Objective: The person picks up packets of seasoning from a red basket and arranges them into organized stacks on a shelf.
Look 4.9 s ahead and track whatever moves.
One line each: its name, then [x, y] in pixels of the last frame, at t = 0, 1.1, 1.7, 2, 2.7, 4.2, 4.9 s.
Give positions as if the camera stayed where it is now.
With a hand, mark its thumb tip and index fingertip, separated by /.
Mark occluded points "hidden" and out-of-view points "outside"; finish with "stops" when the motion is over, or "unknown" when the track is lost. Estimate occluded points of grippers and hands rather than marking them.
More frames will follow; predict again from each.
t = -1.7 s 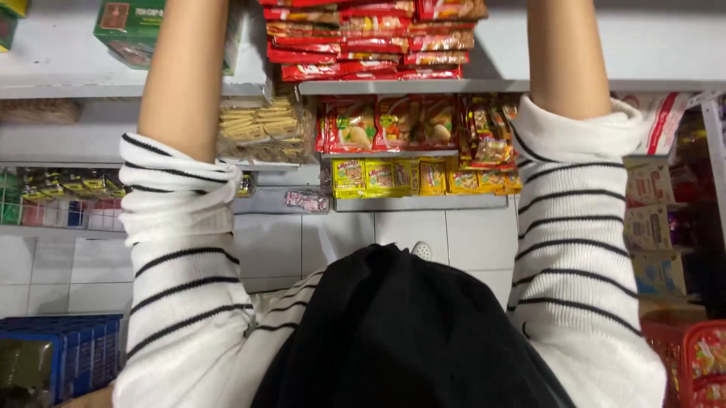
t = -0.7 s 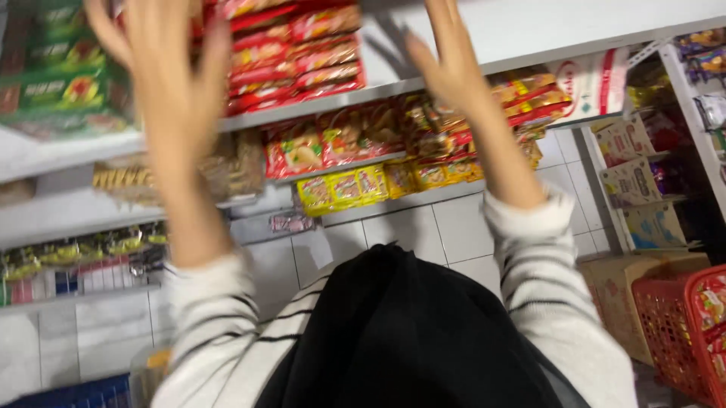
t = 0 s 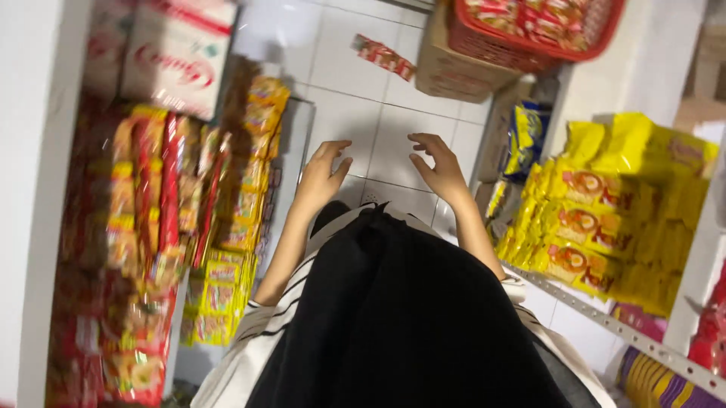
left hand: [350, 161]/[349, 143] [504, 47]/[506, 46] [533, 25]/[530, 31] [536, 19]/[538, 18] [501, 16]/outside outside outside
right hand: [411, 158]/[410, 138] [526, 52]/[537, 40] outside/[574, 3] outside outside [177, 329]/[159, 323] outside

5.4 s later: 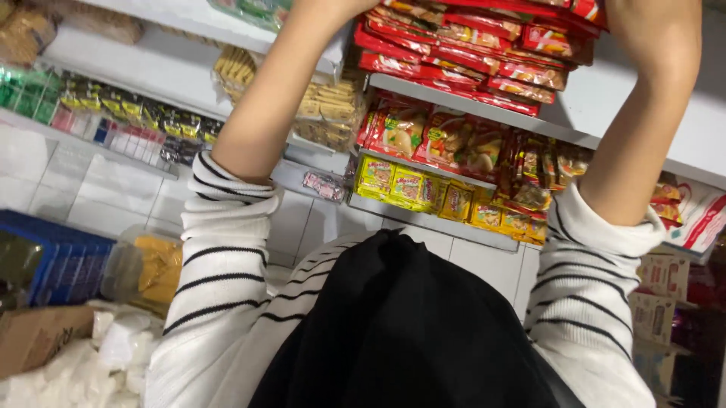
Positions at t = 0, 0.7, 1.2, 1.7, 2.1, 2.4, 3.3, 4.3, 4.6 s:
red Royco seasoning packet strip: [485, 83] [508, 5] [508, 5] hidden hidden hidden hidden hidden hidden

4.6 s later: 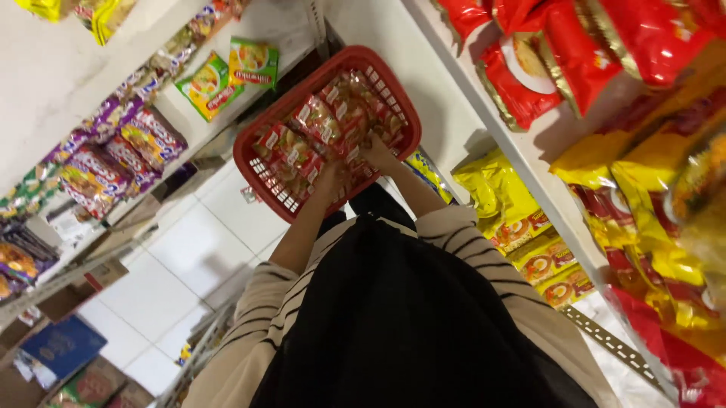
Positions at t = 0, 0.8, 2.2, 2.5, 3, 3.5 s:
red Royco seasoning packet strip: [349, 118] [319, 190] [349, 330] [400, 350] outside outside
left hand: [343, 149]/[352, 153] [304, 179]/[336, 163] [299, 301]/[338, 266] [333, 323]/[368, 284] outside/[335, 377] outside
right hand: [351, 141]/[361, 122] [350, 222]/[345, 196] [370, 316]/[381, 296] [468, 315]/[426, 282] [444, 342]/[432, 330] outside

